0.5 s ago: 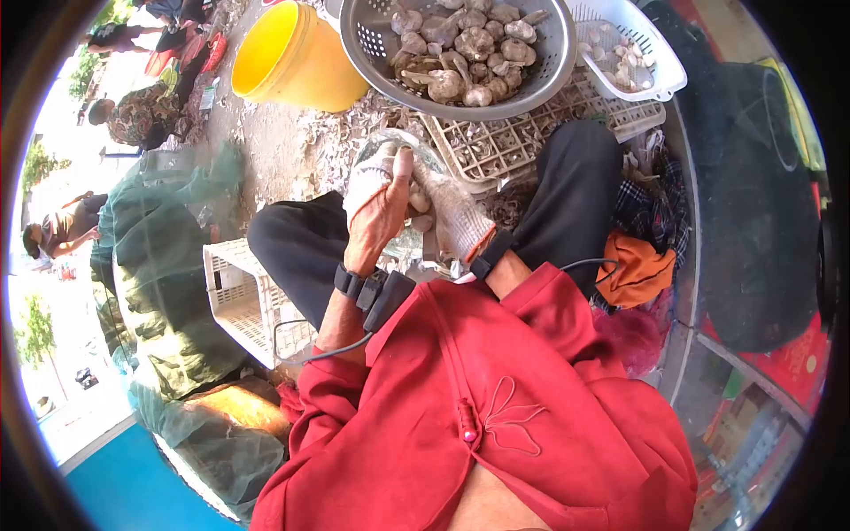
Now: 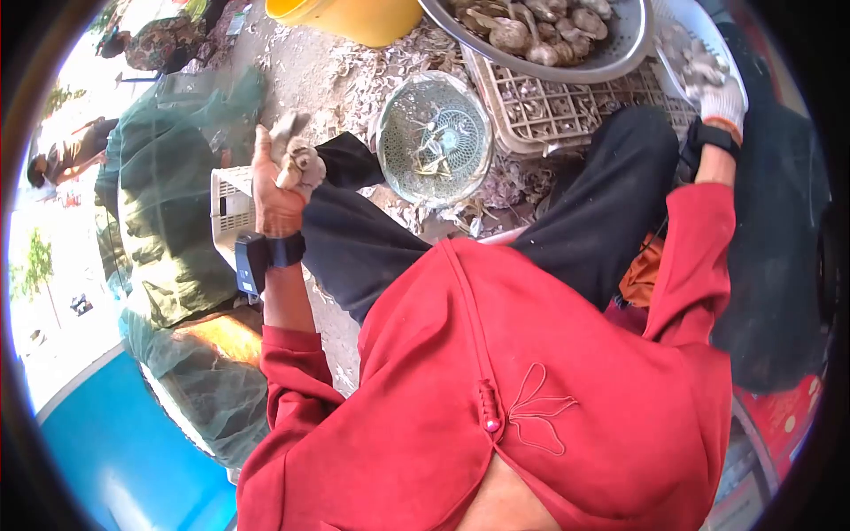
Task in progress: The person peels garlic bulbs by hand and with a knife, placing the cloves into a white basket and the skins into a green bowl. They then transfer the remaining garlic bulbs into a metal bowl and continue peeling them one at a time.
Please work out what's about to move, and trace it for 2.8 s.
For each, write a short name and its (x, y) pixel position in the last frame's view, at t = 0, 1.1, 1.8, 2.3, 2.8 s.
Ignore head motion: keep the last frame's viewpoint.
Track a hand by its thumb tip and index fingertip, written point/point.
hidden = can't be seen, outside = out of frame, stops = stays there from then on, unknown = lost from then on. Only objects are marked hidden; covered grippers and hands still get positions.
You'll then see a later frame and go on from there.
partly peeled garlic bulb: (303, 166) (318, 130) (431, 128) (409, 114) (595, 10)
small knife: (430, 138) (432, 133) (438, 181) (426, 150) hidden
left hand: (261, 126)/(310, 117) (322, 100)/(330, 100) (439, 122)/(435, 133) (411, 104)/(413, 116) (590, 5)/outside
right hand: (714, 61)/(701, 44) (429, 131)/(429, 137) (435, 171)/(432, 181) (430, 137)/(425, 147) (402, 144)/(395, 156)

